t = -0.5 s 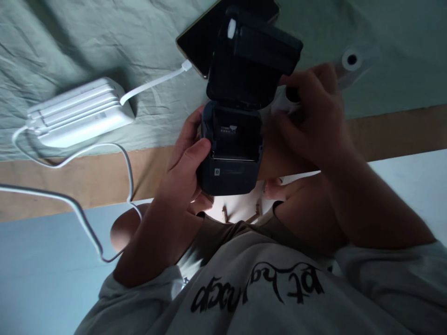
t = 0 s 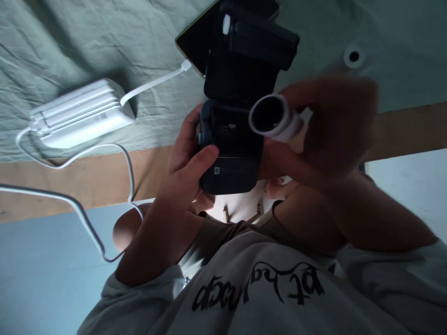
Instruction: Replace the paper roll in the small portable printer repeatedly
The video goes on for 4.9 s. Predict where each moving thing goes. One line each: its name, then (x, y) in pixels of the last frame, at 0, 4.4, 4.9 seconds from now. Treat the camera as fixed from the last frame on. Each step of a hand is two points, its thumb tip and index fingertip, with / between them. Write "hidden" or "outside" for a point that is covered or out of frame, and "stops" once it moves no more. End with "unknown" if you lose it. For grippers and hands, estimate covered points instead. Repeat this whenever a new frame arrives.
left hand: (223, 140)/(214, 110) (208, 130)/(223, 115) (213, 134)/(225, 118)

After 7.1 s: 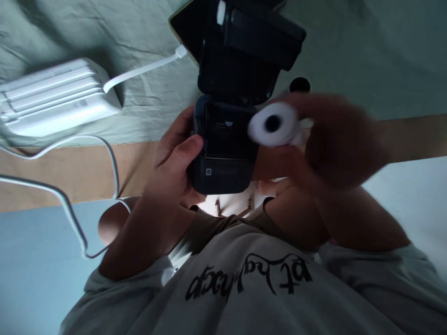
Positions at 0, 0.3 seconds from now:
thicker paper roll with narrow core: (278, 126) (242, 126)
right hand: (272, 154)/(291, 99) (238, 140)/(242, 116)

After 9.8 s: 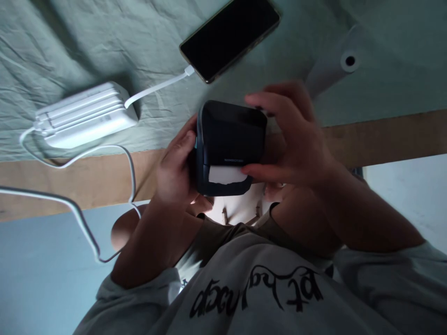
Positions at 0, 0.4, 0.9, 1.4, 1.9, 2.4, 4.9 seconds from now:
dark portable printer: (230, 147) (228, 146) (234, 156) (233, 152) (232, 152) (233, 151) hidden
thin paper roll with wide core: (227, 174) (233, 143) (240, 152) (330, 90) (286, 105) stops
thicker paper roll with narrow core: (334, 72) (334, 72) (334, 72) (334, 72) (334, 72) (328, 77) (237, 136)
left hand: (193, 123)/(211, 123) (208, 137)/(218, 121) (219, 148)/(224, 122) (222, 141)/(219, 122) (222, 142)/(220, 125) (222, 141)/(221, 126) unknown
right hand: (241, 179)/(243, 107) (285, 115)/(298, 104) (238, 154)/(236, 137) (299, 111)/(305, 92) (284, 120)/(294, 85) (322, 97)/(324, 61) (240, 147)/(236, 132)

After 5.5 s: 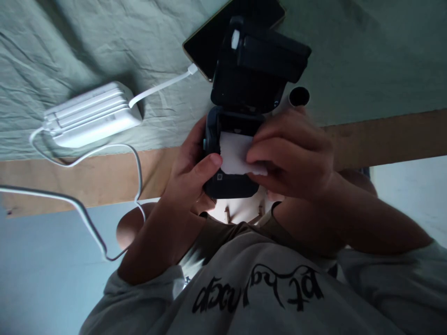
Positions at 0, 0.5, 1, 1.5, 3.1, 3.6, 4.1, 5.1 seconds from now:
thicker paper roll with narrow core: (241, 153) (237, 154) (237, 181) (235, 176) hidden (238, 147) (395, 53) (342, 78)
left hand: (224, 151)/(222, 119) (238, 173)/(211, 107) (223, 167)/(210, 107) (226, 152)/(208, 106) unknown
right hand: (241, 170)/(248, 160) (285, 136)/(306, 62) (250, 165)/(247, 137) (247, 163)/(242, 141) (272, 129)/(266, 122) (242, 150)/(243, 132) (358, 69)/(351, 54) (280, 118)/(289, 75)

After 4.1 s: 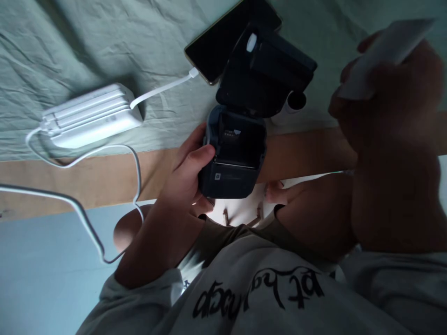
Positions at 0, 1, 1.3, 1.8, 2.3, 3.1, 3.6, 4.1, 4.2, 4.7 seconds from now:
thin paper roll with wide core: (291, 105) (291, 105) (292, 105) (300, 120) (237, 136) (236, 153) (233, 172) stops
thicker paper roll with narrow core: (383, 61) (336, 83) stops
right hand: (351, 75)/(343, 61) (278, 120)/(286, 80) (279, 123)/(278, 89) (281, 150)/(293, 105) (242, 145)/(250, 147) unknown

